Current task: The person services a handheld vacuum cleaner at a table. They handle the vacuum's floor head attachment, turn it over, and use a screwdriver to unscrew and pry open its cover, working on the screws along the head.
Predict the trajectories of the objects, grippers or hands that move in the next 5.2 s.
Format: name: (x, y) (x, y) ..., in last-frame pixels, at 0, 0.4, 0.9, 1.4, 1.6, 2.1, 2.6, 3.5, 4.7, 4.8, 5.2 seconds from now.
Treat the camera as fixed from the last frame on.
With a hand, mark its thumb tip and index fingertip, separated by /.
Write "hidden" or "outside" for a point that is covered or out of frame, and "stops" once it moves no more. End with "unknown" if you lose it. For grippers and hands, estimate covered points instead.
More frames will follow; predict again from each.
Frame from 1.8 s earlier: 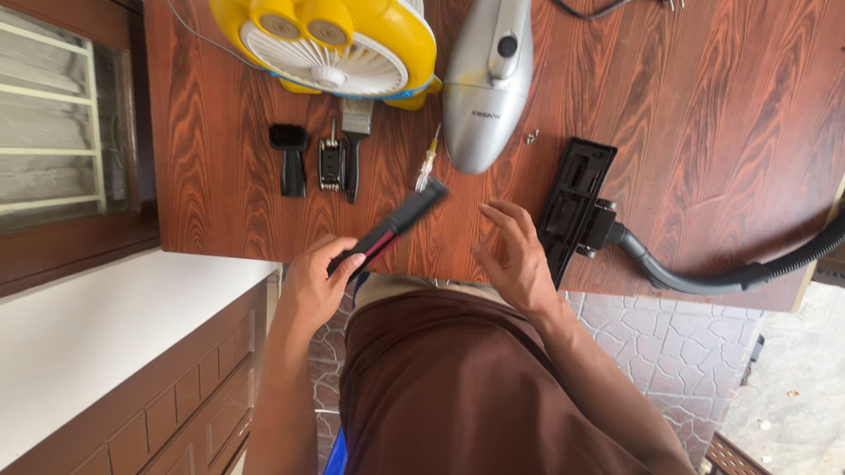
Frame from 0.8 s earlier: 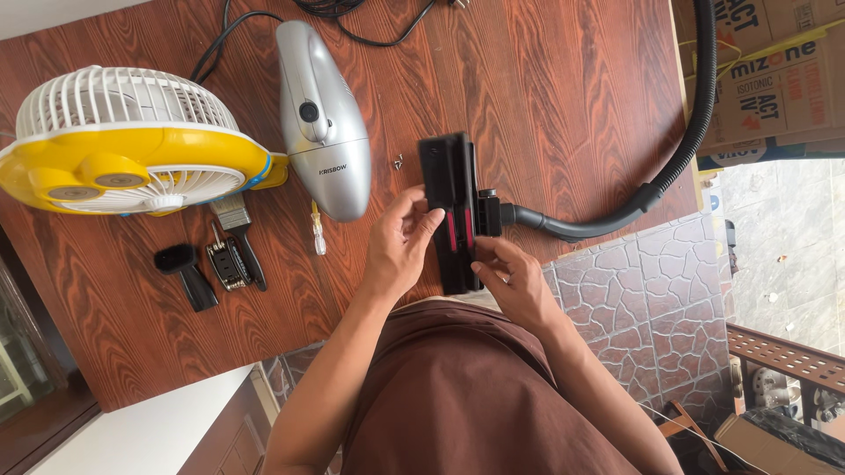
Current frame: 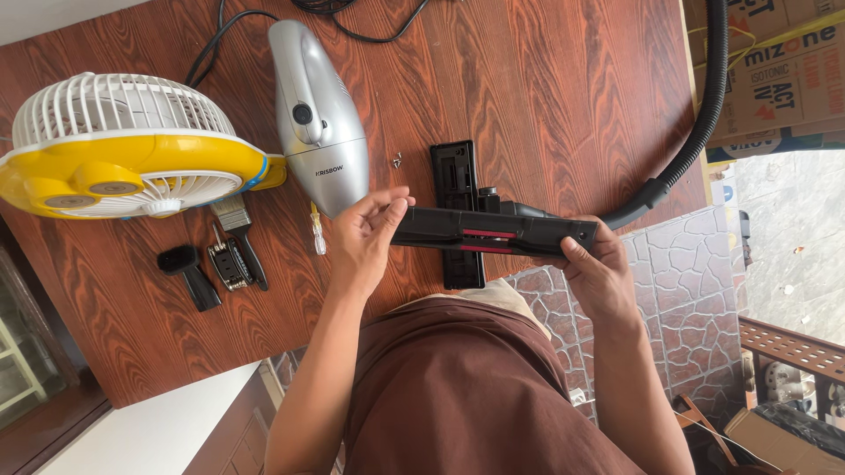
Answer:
black cover plate with red strips: (488, 232) (476, 233) (466, 235) (463, 227) (462, 227) (450, 228) (423, 224) (409, 230) (416, 229) (418, 226) (434, 223)
black vacuum floor head with hose: (465, 198) (465, 198) (465, 198) (465, 198) (465, 198) (465, 198) (465, 198) (465, 198) (465, 198) (465, 198) (479, 213)
left hand: (404, 201)/(407, 188) (389, 207)/(388, 184) (421, 186)/(417, 163) (453, 188)/(438, 160) (452, 185)/(439, 159) (449, 179)/(426, 163) (431, 195)/(399, 158) (418, 198)/(389, 156) (423, 199)/(391, 165) (427, 197)/(392, 164) (443, 193)/(410, 161)
right hand: (569, 238)/(564, 230) (558, 242)/(549, 231) (498, 270)/(500, 257) (472, 264)/(471, 259) (471, 263)/(470, 258) (453, 266)/(464, 256) (429, 262)/(438, 246) (469, 256)/(461, 249) (459, 261)/(457, 253) (455, 262)/(456, 256) (438, 281)/(463, 253)

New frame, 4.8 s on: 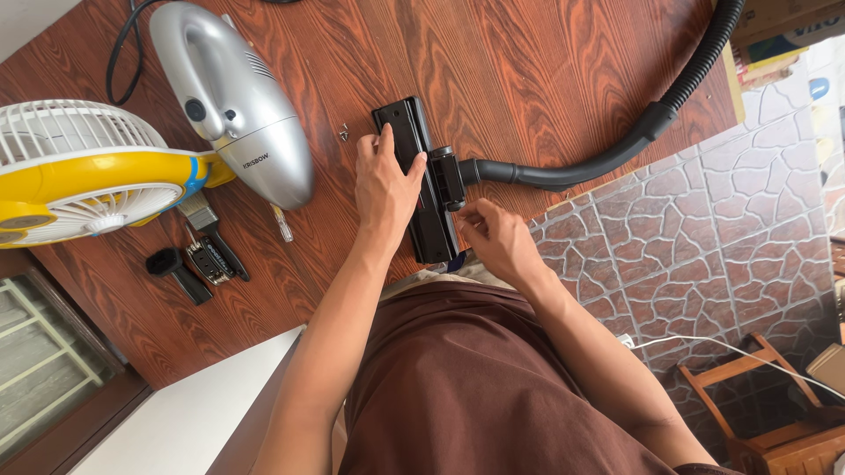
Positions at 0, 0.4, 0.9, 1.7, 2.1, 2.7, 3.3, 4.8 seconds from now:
black cover plate with red strips: (421, 189) (437, 183) (446, 179) (456, 169) (451, 166) (433, 172) (419, 178) (435, 175)
left hand: (425, 156)/(384, 126) (442, 149)/(402, 120) (458, 155)/(413, 118) (444, 171)/(432, 129) (475, 179)/(426, 138) (446, 181)/(408, 142) (434, 186)/(395, 146) (454, 185)/(412, 150)
right hand: (462, 222)/(464, 215) (448, 242)/(473, 210) (459, 240)/(480, 210) (466, 237)/(494, 198) (481, 210)/(491, 206) (467, 212)/(477, 205) (457, 214)/(468, 213) (450, 241)/(471, 213)

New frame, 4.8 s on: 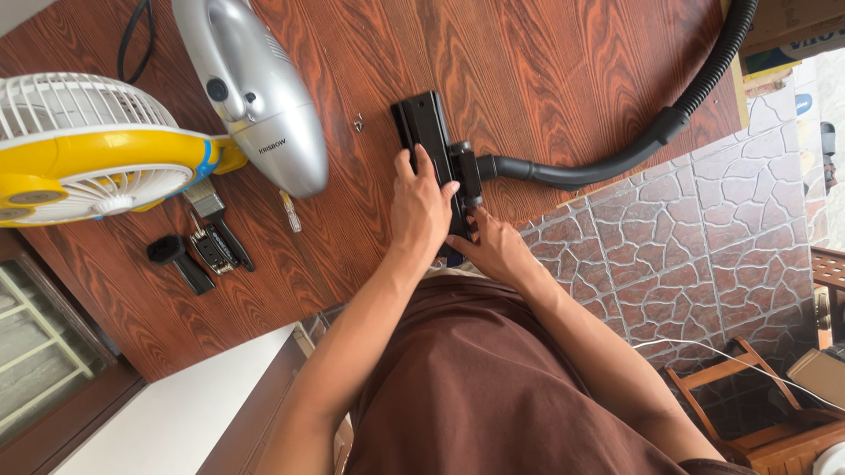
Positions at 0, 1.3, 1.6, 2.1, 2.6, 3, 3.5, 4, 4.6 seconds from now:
black cover plate with red strips: (437, 173) (447, 182) (474, 192) (468, 183) (437, 204) (424, 210) (418, 206) (443, 186) (471, 168)
black vacuum floor head with hose: (461, 173) (474, 173) (501, 179) (499, 175) (466, 192) (444, 197) (441, 193) (472, 175) (529, 174)
left hand: (456, 183)/(415, 148) (455, 167)/(411, 87) (467, 171)/(426, 115) (469, 150)/(430, 123) (431, 165)/(398, 131) (412, 167)/(375, 129) (414, 161)/(375, 124) (418, 130)/(402, 103) (466, 128)/(440, 97)
right hand: (450, 239)/(471, 212) (465, 236)/(478, 202) (506, 238)/(516, 206) (474, 232)/(492, 210) (483, 244)/(495, 236) (477, 255)/(485, 247) (453, 274)/(466, 239) (478, 247)/(493, 210) (463, 185)/(476, 121)

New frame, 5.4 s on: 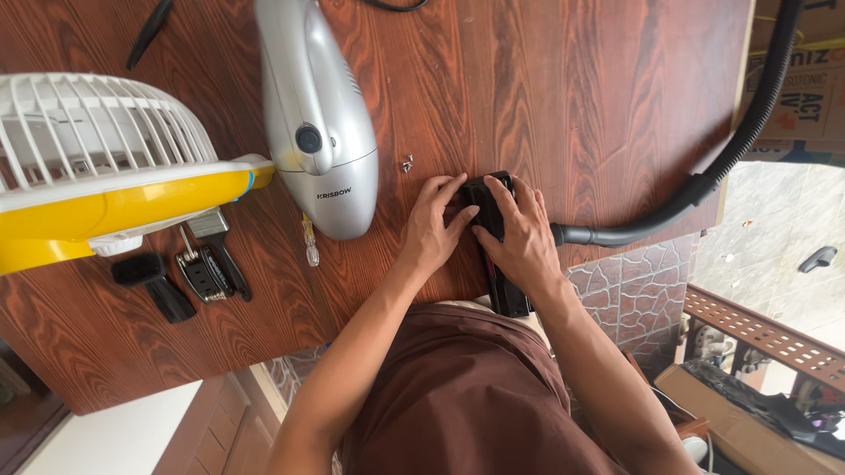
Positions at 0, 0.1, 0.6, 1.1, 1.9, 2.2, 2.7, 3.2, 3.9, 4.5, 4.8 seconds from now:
black cover plate with red strips: (494, 240) (494, 243) (498, 246) (490, 239) (426, 223) (414, 217) (417, 214) (413, 215) (437, 233) (447, 230) (443, 230)
black vacuum floor head with hose: (520, 240) (520, 242) (524, 245) (517, 235) (452, 212) (438, 206) (441, 203) (448, 208) (471, 233) (480, 232) (478, 235)
left hand: (477, 206)/(465, 170) (478, 211)/(466, 175) (482, 211)/(473, 179) (472, 192)/(464, 159) (433, 222)/(409, 132) (420, 218)/(394, 125) (425, 213)/(405, 111) (420, 164)/(408, 120) (455, 193)/(442, 150) (468, 210)/(456, 150) (463, 200)/(450, 151)
right hand: (477, 230)/(490, 175) (478, 235)/(491, 179) (485, 234)/(499, 177) (504, 259)/(536, 223) (438, 287)/(464, 262) (424, 278)/(449, 256) (421, 276)/(447, 251) (423, 287)/(440, 264) (433, 292)/(446, 274) (445, 284)/(452, 256) (442, 284)/(450, 264)

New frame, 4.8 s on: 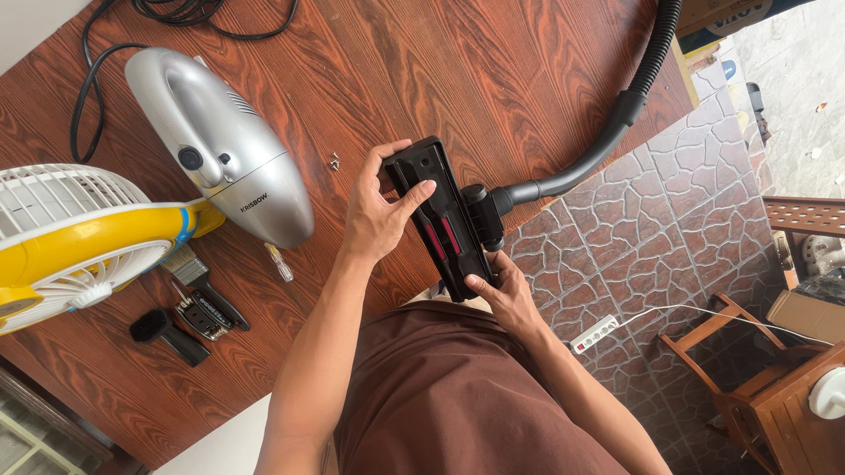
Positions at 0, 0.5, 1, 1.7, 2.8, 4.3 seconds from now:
black cover plate with red strips: (441, 223) (431, 219) (403, 225) (384, 223) (414, 202) (443, 209)
black vacuum floor head with hose: (477, 216) (455, 204) (428, 210) (409, 213) (442, 193) (473, 200)
left hand: (434, 184)/(412, 146) (431, 182)/(373, 143) (397, 189)/(345, 142) (387, 189)/(325, 146) (410, 163)/(358, 111) (431, 168)/(401, 122)
right hand: (465, 277)/(471, 256) (455, 269)/(468, 250) (443, 272)/(452, 244) (453, 274)/(451, 246) (432, 258)/(454, 236) (468, 255)/(473, 249)

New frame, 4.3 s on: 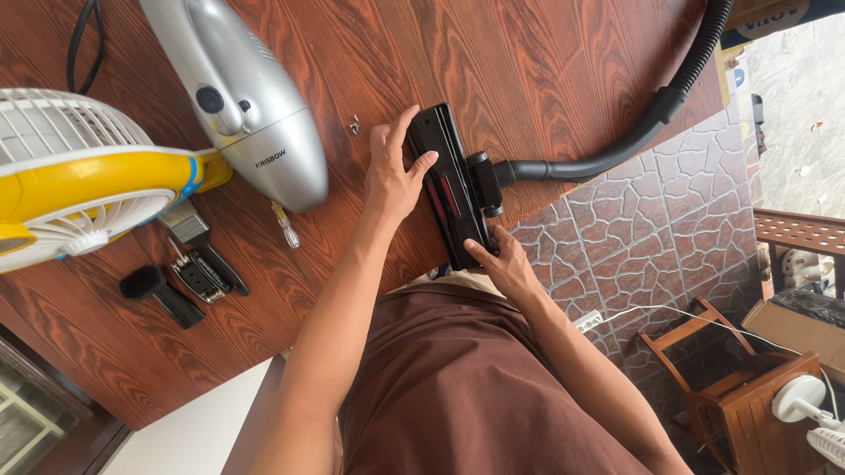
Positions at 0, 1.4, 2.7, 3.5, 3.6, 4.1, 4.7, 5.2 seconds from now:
black cover plate with red strips: (448, 190) (440, 193) (442, 198) (482, 185) (478, 177) (486, 190) (492, 196) (479, 173)
black vacuum floor head with hose: (479, 183) (470, 188) (479, 193) (513, 200) (510, 192) (516, 199) (521, 207) (516, 187)
left hand: (441, 145)/(416, 94) (439, 165)/(404, 110) (449, 159)/(432, 152) (509, 180)/(470, 136) (505, 183)/(467, 146) (506, 204)/(468, 177) (517, 215)/(476, 178) (505, 172)/(458, 134)
right hand: (468, 239)/(472, 234) (470, 255)/(478, 225) (466, 263)/(467, 234) (484, 159)/(507, 124) (489, 151)/(505, 115) (492, 183)/(524, 136) (502, 192)/(529, 145) (504, 141)/(502, 88)

